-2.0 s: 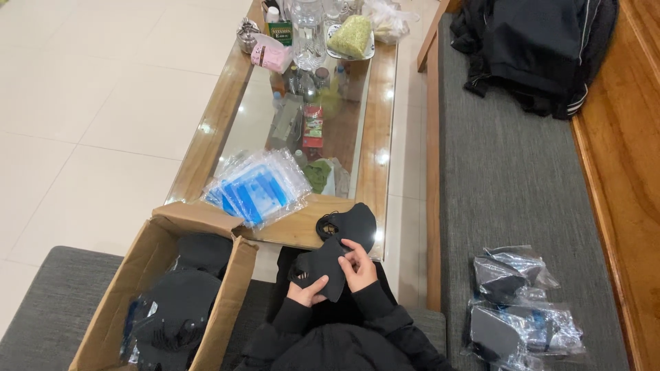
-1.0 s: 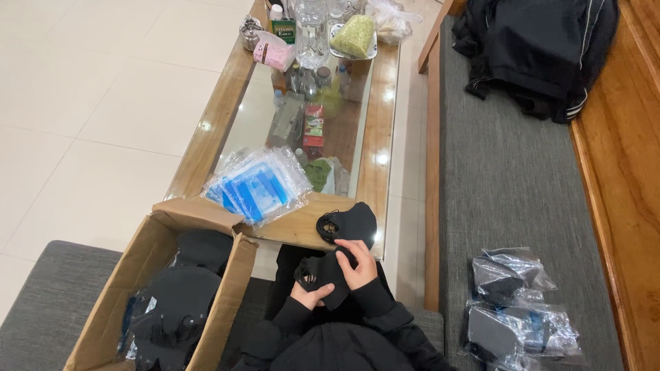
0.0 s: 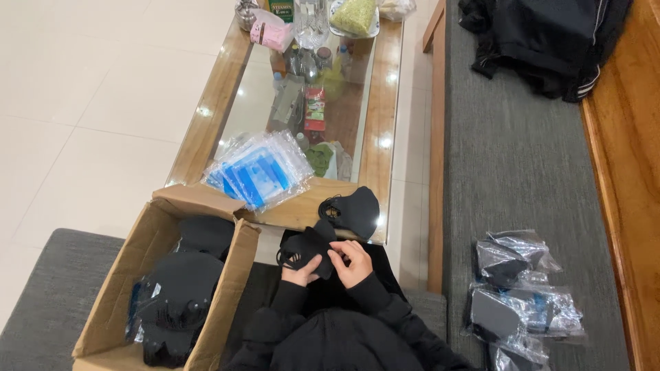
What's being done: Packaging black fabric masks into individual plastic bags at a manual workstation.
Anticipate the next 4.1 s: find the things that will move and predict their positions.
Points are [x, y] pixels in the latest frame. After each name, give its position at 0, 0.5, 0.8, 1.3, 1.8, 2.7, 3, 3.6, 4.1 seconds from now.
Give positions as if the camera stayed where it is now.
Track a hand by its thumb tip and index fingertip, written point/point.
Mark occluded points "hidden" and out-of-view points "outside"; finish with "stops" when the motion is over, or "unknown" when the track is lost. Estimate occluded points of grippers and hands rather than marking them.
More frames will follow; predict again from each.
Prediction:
thin bunch of black fabric masks: [307, 253] [306, 252] [291, 245] [300, 242] [307, 241] [325, 231] [329, 238] [322, 245] [318, 243]
black fabric mask: [321, 236] [327, 237] [351, 210] [356, 208] [353, 208] [338, 206] stops
left hand: [322, 253]/[312, 249] [323, 260]/[308, 258] [306, 252]/[288, 252] [315, 250]/[299, 245] [321, 250]/[305, 246] [333, 243]/[325, 239] [333, 248]/[329, 241] [331, 254]/[326, 252] [335, 257]/[328, 250]
right hand: [329, 251]/[330, 246] [338, 243]/[338, 237] [361, 222]/[364, 221] [367, 221]/[372, 221] [372, 221]/[382, 211] [345, 228]/[353, 209] [348, 227]/[353, 206] [341, 241]/[343, 233] [339, 250]/[337, 248]

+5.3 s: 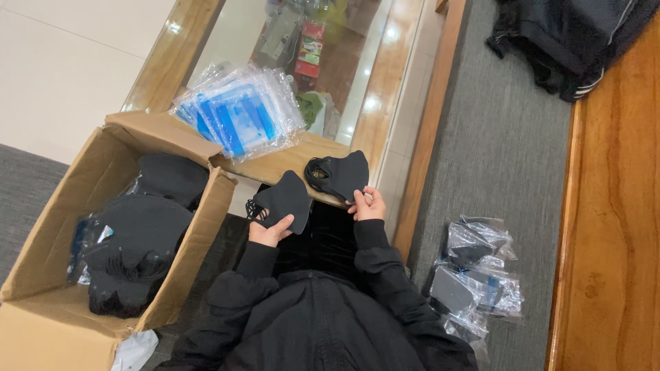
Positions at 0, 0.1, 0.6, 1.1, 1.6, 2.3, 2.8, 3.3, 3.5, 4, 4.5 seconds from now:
thin bunch of black fabric masks: [283, 203] [283, 202] [289, 203] [294, 200] [310, 212] [308, 219] [294, 204] [293, 204] [291, 207] [264, 196] [280, 199]
black fabric mask: hidden hidden hidden hidden hidden hidden [307, 193] [312, 191] [308, 192] [341, 172] [342, 174]
left hand: [293, 213]/[279, 213] [293, 215]/[279, 215] [300, 211]/[276, 207] [301, 210]/[291, 205] [318, 221]/[312, 216] [313, 227]/[299, 213] [302, 215]/[291, 207] [306, 217]/[304, 210] [309, 217]/[301, 211] [278, 207]/[261, 207] [292, 210]/[281, 208]
right hand: [356, 191]/[360, 190] [357, 190]/[363, 187] [345, 196]/[347, 183] [338, 197]/[341, 182] [329, 204]/[340, 180] [329, 199]/[332, 197] [317, 214]/[319, 207] [317, 216]/[320, 207] [317, 211]/[320, 206] [351, 190]/[354, 188] [357, 190]/[364, 187]

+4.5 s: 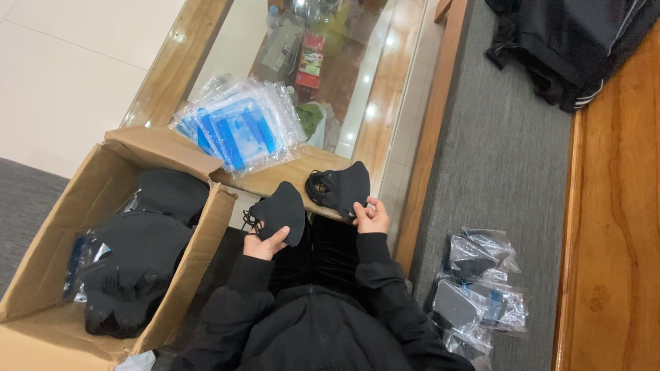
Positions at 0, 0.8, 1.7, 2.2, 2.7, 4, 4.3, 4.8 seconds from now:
thin bunch of black fabric masks: [279, 214] [287, 217] [299, 217] [314, 227] [313, 231] [272, 210] [279, 213] [284, 213]
left hand: [292, 226]/[281, 223] [299, 228]/[286, 221] [307, 226]/[301, 221] [310, 239]/[306, 234] [315, 239]/[311, 235] [279, 224]/[271, 224] [285, 230]/[275, 224] [288, 229]/[277, 222]
right hand: [357, 203]/[365, 200] [339, 211]/[343, 189] [338, 209]/[345, 189] [330, 218]/[338, 195] [329, 215]/[330, 213] [347, 200]/[350, 198] [356, 199]/[360, 195] [358, 200]/[373, 189]

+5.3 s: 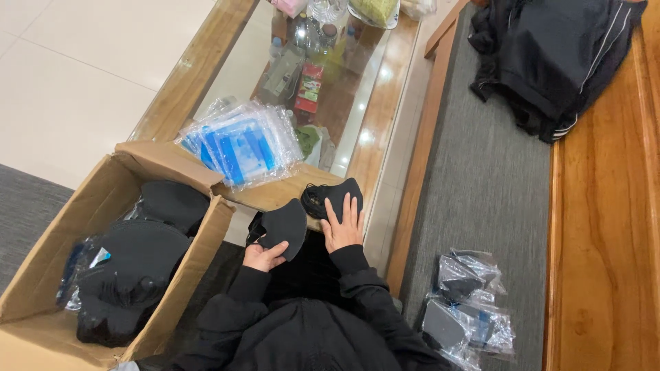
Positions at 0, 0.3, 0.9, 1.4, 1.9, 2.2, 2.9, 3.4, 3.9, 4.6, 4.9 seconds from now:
thin bunch of black fabric masks: [282, 228] [285, 227] [291, 225] [290, 226] [292, 228] [293, 228] [293, 228] [335, 198] [338, 202] hidden hidden
left hand: [288, 243]/[277, 234] [287, 243]/[278, 234] [293, 246]/[287, 244] [296, 245]/[290, 246] [297, 247]/[292, 247] [294, 241]/[289, 239] [294, 245]/[285, 236] [289, 245]/[290, 249] stops
right hand: [323, 219]/[326, 198] [321, 219]/[325, 198] [326, 223]/[321, 213] [308, 236]/[304, 236] [307, 236]/[309, 241] [307, 236]/[309, 242] [307, 233]/[311, 228] [340, 208]/[341, 211] [351, 212]/[360, 206] [351, 211]/[363, 198] [351, 211]/[369, 196]

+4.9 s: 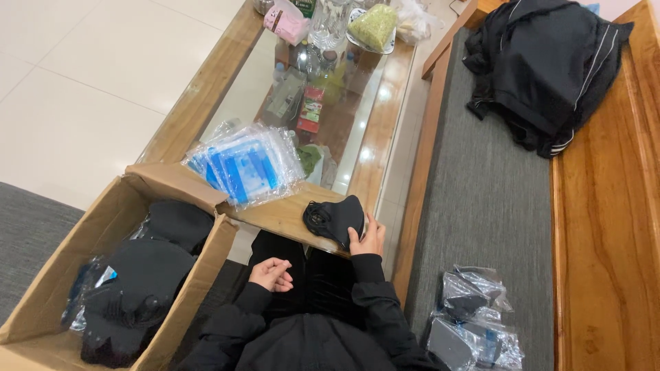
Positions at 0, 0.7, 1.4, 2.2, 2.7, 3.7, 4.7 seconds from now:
thick stack of black fabric masks: [337, 220] [336, 222] [333, 223] [319, 227] [322, 228] [326, 229] [329, 230]
left hand: [288, 262]/[290, 266] [296, 266]/[298, 269] [305, 257]/[307, 259] [315, 235]/[320, 209] [310, 234]/[327, 210] [318, 240]/[334, 214] [317, 240]/[336, 216]
right hand: [351, 227]/[369, 212] [345, 230]/[358, 224] [342, 231]/[356, 227] [321, 236]/[332, 222] [330, 236]/[336, 225] [337, 238]/[342, 218] [337, 243]/[344, 220]

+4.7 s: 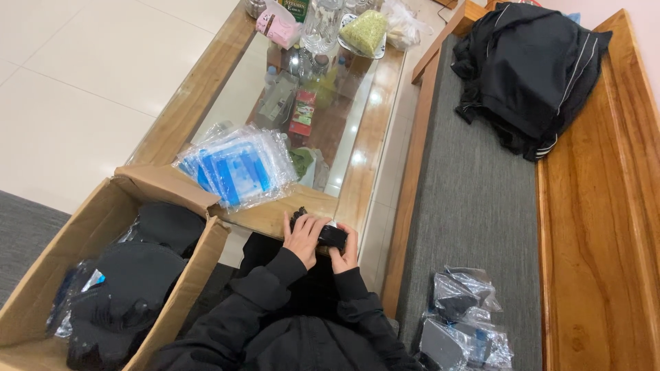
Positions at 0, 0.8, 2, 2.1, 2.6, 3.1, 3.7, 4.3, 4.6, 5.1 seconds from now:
left hand: [311, 244]/[330, 219] [309, 245]/[327, 218] [309, 247]/[330, 218] [310, 247]/[331, 217] [310, 246]/[336, 218] [313, 244]/[333, 216] [320, 232]/[300, 208] [306, 217]/[308, 213] [300, 216]/[293, 203] [275, 212]/[265, 191]
right hand: [331, 247]/[338, 223] [333, 245]/[337, 220] [330, 248]/[339, 218] [327, 247]/[336, 217] [327, 246]/[334, 221] [331, 241]/[335, 225] [325, 240]/[330, 226] [316, 239]/[324, 231] [325, 235]/[336, 230] [334, 236]/[342, 232]

